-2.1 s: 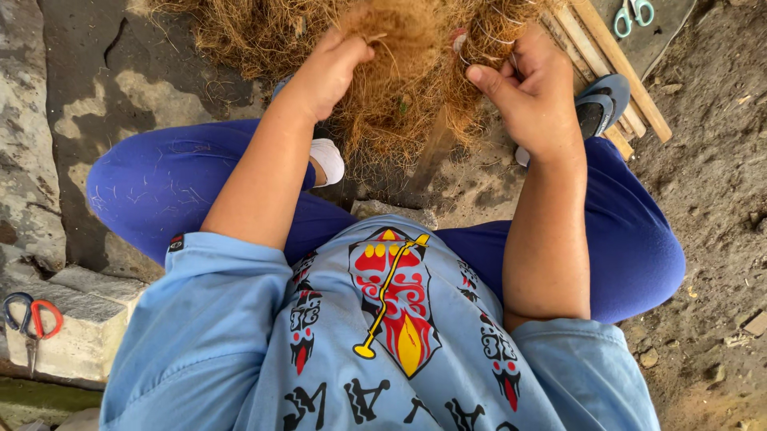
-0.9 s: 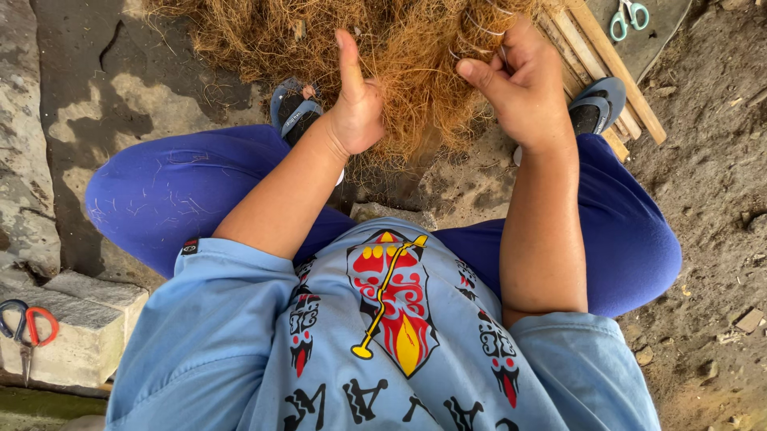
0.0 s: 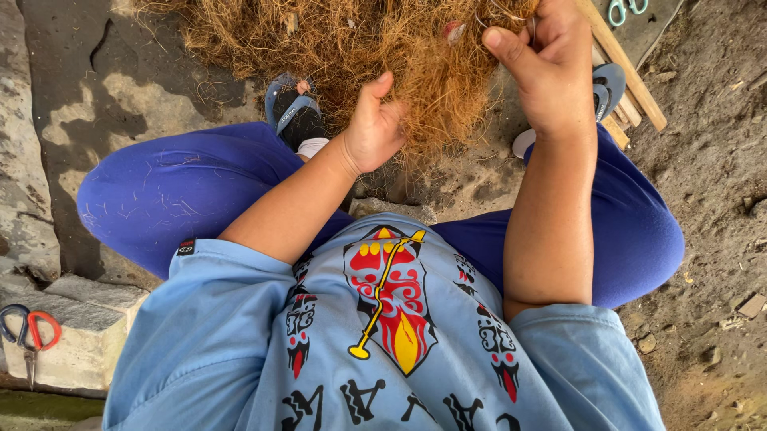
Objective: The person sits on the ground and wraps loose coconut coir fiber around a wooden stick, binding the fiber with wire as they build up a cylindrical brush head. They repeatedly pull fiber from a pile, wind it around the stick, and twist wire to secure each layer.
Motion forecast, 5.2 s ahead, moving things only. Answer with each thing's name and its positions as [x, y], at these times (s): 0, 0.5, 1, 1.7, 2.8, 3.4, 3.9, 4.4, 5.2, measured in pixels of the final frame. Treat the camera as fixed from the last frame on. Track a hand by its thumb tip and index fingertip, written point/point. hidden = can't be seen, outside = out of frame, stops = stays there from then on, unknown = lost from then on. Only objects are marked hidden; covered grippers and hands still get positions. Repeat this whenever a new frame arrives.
coir-wrapped wooden stick: [491, 22] [471, 35] [457, 45] [453, 47] [456, 49] [452, 48] [423, 37] [430, 47] [457, 34]
tuft of brown coir fiber: [441, 84] [442, 85] [432, 89] [431, 91] [430, 99] [430, 92] [421, 87] [409, 112] [427, 89]
thin white binding wire: [503, 17] [485, 26] [474, 20] [474, 18] [473, 37] [471, 22] [432, 32] [441, 22] [473, 19]
left hand: [390, 77]/[433, 83] [448, 113]/[451, 100] [447, 121]/[452, 96] [428, 116]/[449, 89] [433, 95]/[453, 92] [448, 94]/[448, 74] [426, 61]/[427, 50] [404, 96]/[426, 129] [395, 58]/[427, 60]
right hand: [487, 33]/outside [467, 47]/outside [446, 53]/[456, 9] [446, 58]/[454, 13] [454, 60]/[465, 11] [442, 58]/[454, 13] [455, 60]/[479, 77] [431, 73]/[434, 43] [450, 47]/[456, 14]

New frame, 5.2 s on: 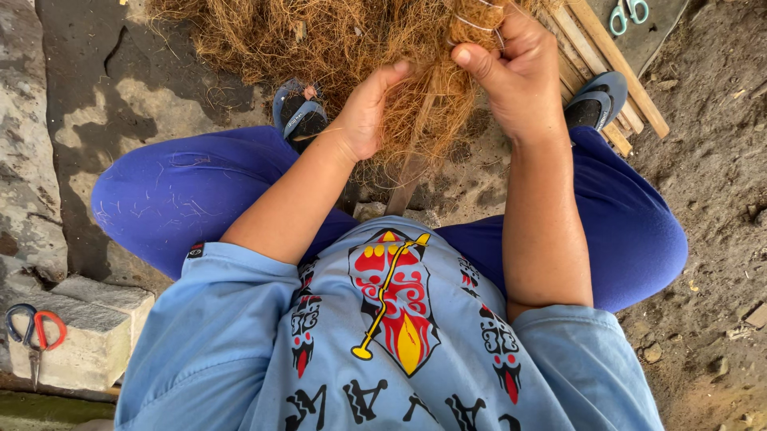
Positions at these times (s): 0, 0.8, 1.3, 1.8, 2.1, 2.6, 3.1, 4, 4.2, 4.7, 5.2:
coir-wrapped wooden stick: [461, 42] [466, 42] [477, 36] [461, 42] [462, 43] [460, 43] [453, 51] [439, 51] [438, 51] [446, 53] [436, 50]
thin white binding wire: [477, 26] [483, 28] [500, 17] [477, 24] [477, 24] [474, 32] [456, 56] [451, 56] [447, 56] [453, 65] [446, 55]
left hand: [400, 65]/[432, 67] [414, 64]/[430, 59] [415, 106]/[433, 63] [457, 104]/[453, 54] [455, 95]/[461, 63] [453, 95]/[453, 59] [386, 71]/[444, 57] [427, 69]/[440, 60] [426, 67]/[438, 66] [447, 93]/[454, 72] [433, 66]/[440, 61]
right hand: [454, 54]/[460, 22] [461, 54]/[466, 19] [473, 43]/[482, 15] [456, 46]/[463, 19] [454, 47]/[462, 8] [469, 75]/[483, 50] [448, 77]/[485, 83] [469, 100]/[467, 66] [447, 91]/[466, 66] [438, 93]/[446, 61] [452, 80]/[492, 103]

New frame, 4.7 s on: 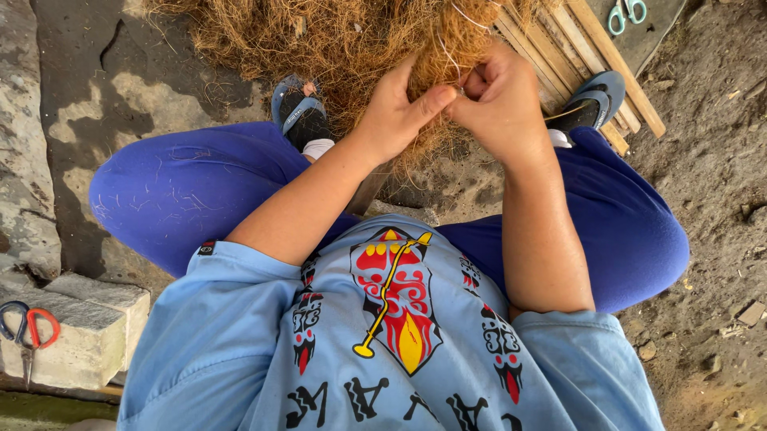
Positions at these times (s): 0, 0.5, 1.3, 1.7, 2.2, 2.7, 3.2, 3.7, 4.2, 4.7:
coir-wrapped wooden stick: [446, 50] [437, 47] [446, 58] [455, 52] [452, 48] [456, 52] [444, 47] [447, 49] [456, 60] [472, 47]
tuft of brown coir fiber: [431, 86] [426, 95] [423, 112] [426, 105] [428, 98] [429, 100] hidden hidden hidden hidden
thin white binding wire: [453, 62] [446, 52] [453, 63] [462, 42] [457, 33] [464, 33] [449, 47] [450, 53] [458, 72] [480, 35]
left hand: [447, 90]/[454, 70] [434, 63]/[440, 58] [416, 103]/[432, 136] [412, 63]/[459, 94] [384, 73]/[455, 83] [402, 47]/[465, 88] [437, 81]/[436, 55] [430, 87]/[450, 80] [419, 125]/[457, 113] [424, 80]/[459, 48]
right hand: [438, 90]/[446, 57] [452, 77]/[492, 100] [457, 103]/[426, 73] [443, 72]/[443, 47] [435, 59]/[450, 31] [451, 66]/[458, 35] [466, 42]/[487, 60] [462, 62]/[483, 75] [448, 99]/[439, 58] [456, 52]/[479, 1]

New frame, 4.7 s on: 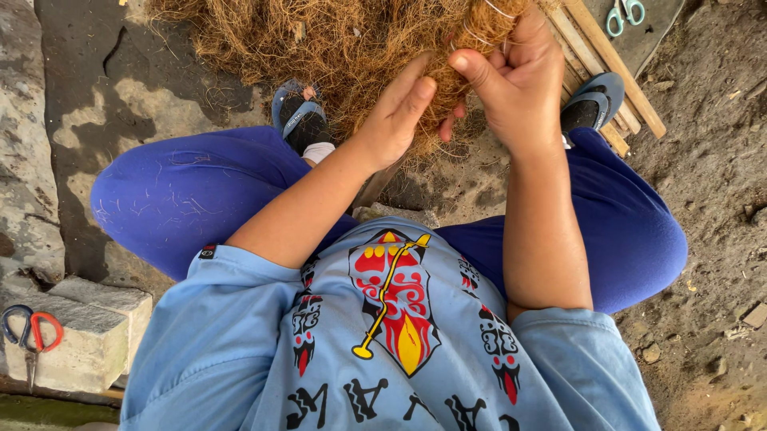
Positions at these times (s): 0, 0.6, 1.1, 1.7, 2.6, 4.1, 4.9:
coir-wrapped wooden stick: [470, 50] [425, 49] [454, 63] [438, 48] [462, 59] [441, 64] [444, 48]
thin white binding wire: [477, 38] [440, 59] [450, 78] [445, 63] [459, 81] [441, 92] [449, 63]
left hand: [423, 83]/[458, 51] [397, 52]/[433, 90] [418, 69]/[456, 103] [429, 76]/[445, 48] [421, 80]/[448, 132] [418, 144]/[427, 147] [437, 72]/[446, 76]
right hand: [454, 55]/[476, 4] [454, 64]/[476, 77] [458, 94]/[448, 50] [457, 65]/[479, 53] [460, 107]/[437, 56] [437, 119]/[418, 77] [453, 81]/[488, 77]

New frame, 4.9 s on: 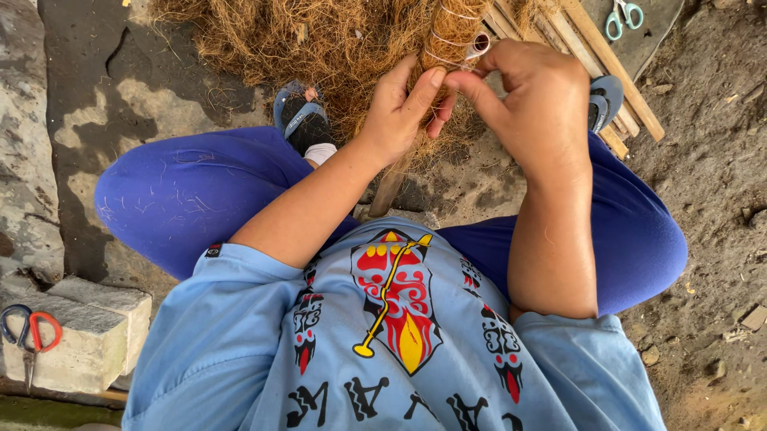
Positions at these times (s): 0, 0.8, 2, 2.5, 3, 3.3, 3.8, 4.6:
coir-wrapped wooden stick: [446, 50] [460, 64] [431, 56] [451, 57] [437, 48] [436, 47] [463, 60] [431, 46]
thin white binding wire: [451, 65] [459, 81] [442, 70] [446, 77] [445, 62] [443, 61] [457, 84] [437, 63]
left hand: [438, 74]/[447, 78] [436, 146]/[441, 149] [426, 125]/[436, 135] [404, 88]/[444, 142] [412, 61]/[445, 87] [409, 59]/[445, 84] [415, 73]/[433, 144] [406, 50]/[438, 73]
right hand: [455, 83]/[489, 79] [449, 125]/[436, 77] [451, 88]/[465, 88] [441, 104]/[427, 71] [457, 56]/[478, 65] [454, 75]/[471, 97] [455, 110]/[453, 61] [446, 71]/[474, 82]

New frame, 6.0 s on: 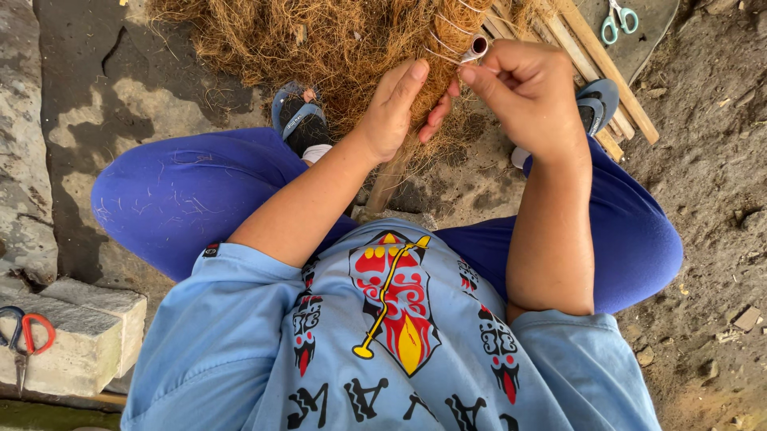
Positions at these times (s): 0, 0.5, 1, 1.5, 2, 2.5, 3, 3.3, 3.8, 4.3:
coir-wrapped wooden stick: [446, 50] [443, 51] [446, 49] [446, 48] [437, 48] [428, 51] [437, 48] [431, 46] [505, 57] [569, 79]
thin white binding wire: [451, 60] [450, 69] [453, 70] [456, 65] [450, 62] [436, 70] [451, 66] [453, 58] [494, 71] [548, 102]
left hand: [417, 60]/[450, 94] [429, 69]/[440, 108] [432, 71]/[440, 104] [434, 72]/[441, 101] [427, 64]/[437, 98] [433, 84]/[435, 106] [435, 68]/[436, 101] [431, 65]/[435, 96] [489, 125]/[487, 115] [453, 121]/[458, 109]
right hand: [465, 69]/[488, 91] [452, 82]/[471, 90] [456, 90]/[473, 58] [464, 67]/[472, 68] [461, 67]/[474, 66] [448, 73]/[455, 69] [452, 68]/[458, 62] [456, 69]/[454, 66] [469, 94]/[469, 80] [524, 116]/[535, 101]

